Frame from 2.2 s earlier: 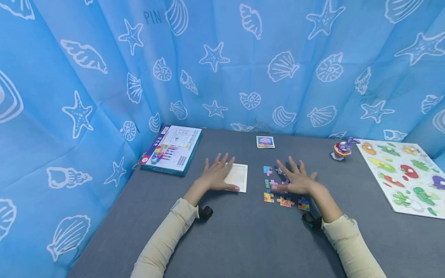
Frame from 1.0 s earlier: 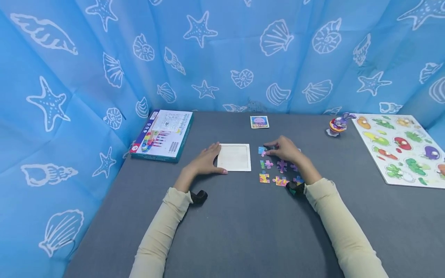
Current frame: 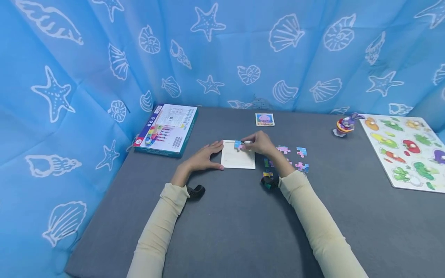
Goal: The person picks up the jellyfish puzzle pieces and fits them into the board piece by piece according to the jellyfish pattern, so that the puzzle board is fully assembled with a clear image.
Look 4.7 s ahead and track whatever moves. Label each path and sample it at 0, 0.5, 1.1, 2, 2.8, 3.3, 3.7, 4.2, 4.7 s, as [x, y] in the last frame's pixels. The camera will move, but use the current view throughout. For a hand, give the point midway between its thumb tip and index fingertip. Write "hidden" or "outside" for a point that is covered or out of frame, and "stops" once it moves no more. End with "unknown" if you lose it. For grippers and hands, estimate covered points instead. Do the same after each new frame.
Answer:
blue and pink corner puzzle piece: [238, 145] [229, 146] stops
pink puzzle piece with blue edge: [283, 150] [283, 150] [283, 150] [283, 149] [271, 141] [238, 146] stops
right hand: [247, 144] [237, 146] [236, 144] [288, 149] [277, 141] [245, 146] [243, 145] [243, 145] [288, 138]

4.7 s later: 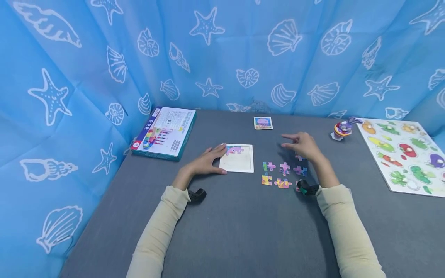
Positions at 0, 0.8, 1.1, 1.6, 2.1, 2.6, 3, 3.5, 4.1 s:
blue corner puzzle piece with pink patch: [300, 157] [301, 155] [299, 155] [298, 155] [289, 148] [251, 149] [246, 150] stops
right hand: [286, 142] [309, 156] [308, 155] [307, 155] [297, 149] [262, 149] [253, 150] [251, 150] [265, 157]

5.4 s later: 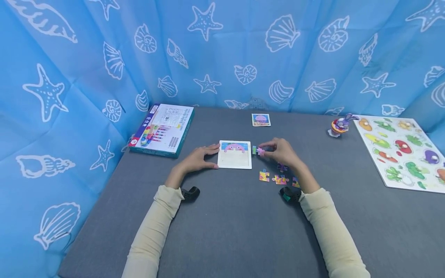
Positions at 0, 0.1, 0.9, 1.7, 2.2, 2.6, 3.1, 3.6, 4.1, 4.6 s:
green and pink edge puzzle piece: [258, 151] [253, 151] [226, 153] stops
pink jellyfish face puzzle piece: [282, 167] [282, 167] [282, 167] [282, 167] [282, 167] [282, 167] [282, 167] [281, 163] [278, 159] [258, 150]
right hand: [264, 152] [260, 150] [229, 153] [227, 152] [228, 152] [235, 148] [278, 153] [288, 162] [285, 160] [265, 151]

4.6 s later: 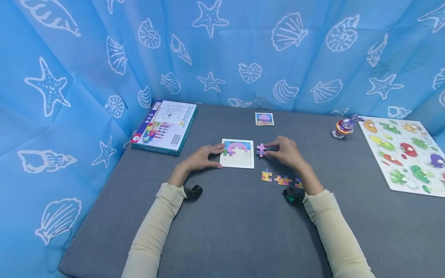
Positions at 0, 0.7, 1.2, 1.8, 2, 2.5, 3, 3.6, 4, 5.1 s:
pink jellyfish face puzzle piece: [261, 150] [236, 151] stops
pink and blue edge puzzle piece: [301, 168] [301, 168] [301, 168] [301, 168] [301, 168] [301, 166] [298, 163] [253, 152] [245, 153] [246, 153]
right hand: [268, 151] [242, 152] [241, 152] [288, 154] [302, 161] [310, 168] [306, 165] [262, 152] [252, 155] [270, 168]

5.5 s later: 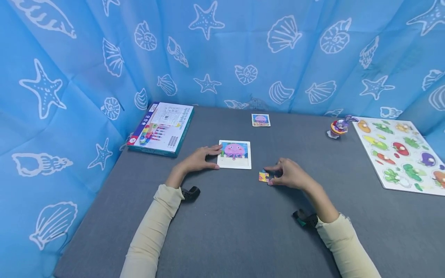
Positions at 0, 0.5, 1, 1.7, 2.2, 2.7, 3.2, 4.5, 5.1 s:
yellow and orange corner puzzle piece: [264, 176] [260, 174] [244, 162] [224, 161] stops
orange and pink edge puzzle piece: [280, 180] [280, 180] [280, 180] [280, 180] [280, 180] [280, 180] hidden [277, 178] [260, 163]
right hand: [270, 176] [268, 174] [252, 165] [229, 161] [228, 161] [229, 161] [242, 161] [283, 178] [266, 165]

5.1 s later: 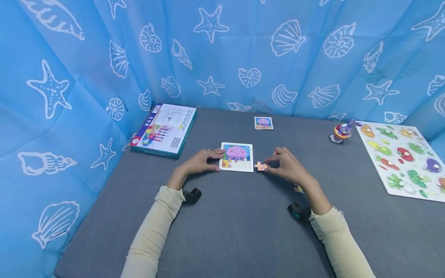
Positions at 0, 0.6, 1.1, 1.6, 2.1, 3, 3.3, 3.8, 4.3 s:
orange and pink edge puzzle piece: [262, 166] [236, 163] stops
yellow, blue and purple corner puzzle piece: [298, 188] [298, 188] [298, 188] [298, 188] [298, 188] [299, 184] [297, 185] [263, 165] [245, 164]
right hand: [268, 168] [244, 163] [238, 164] [249, 163] [301, 183] [307, 187] [305, 188] [272, 168] [253, 163]

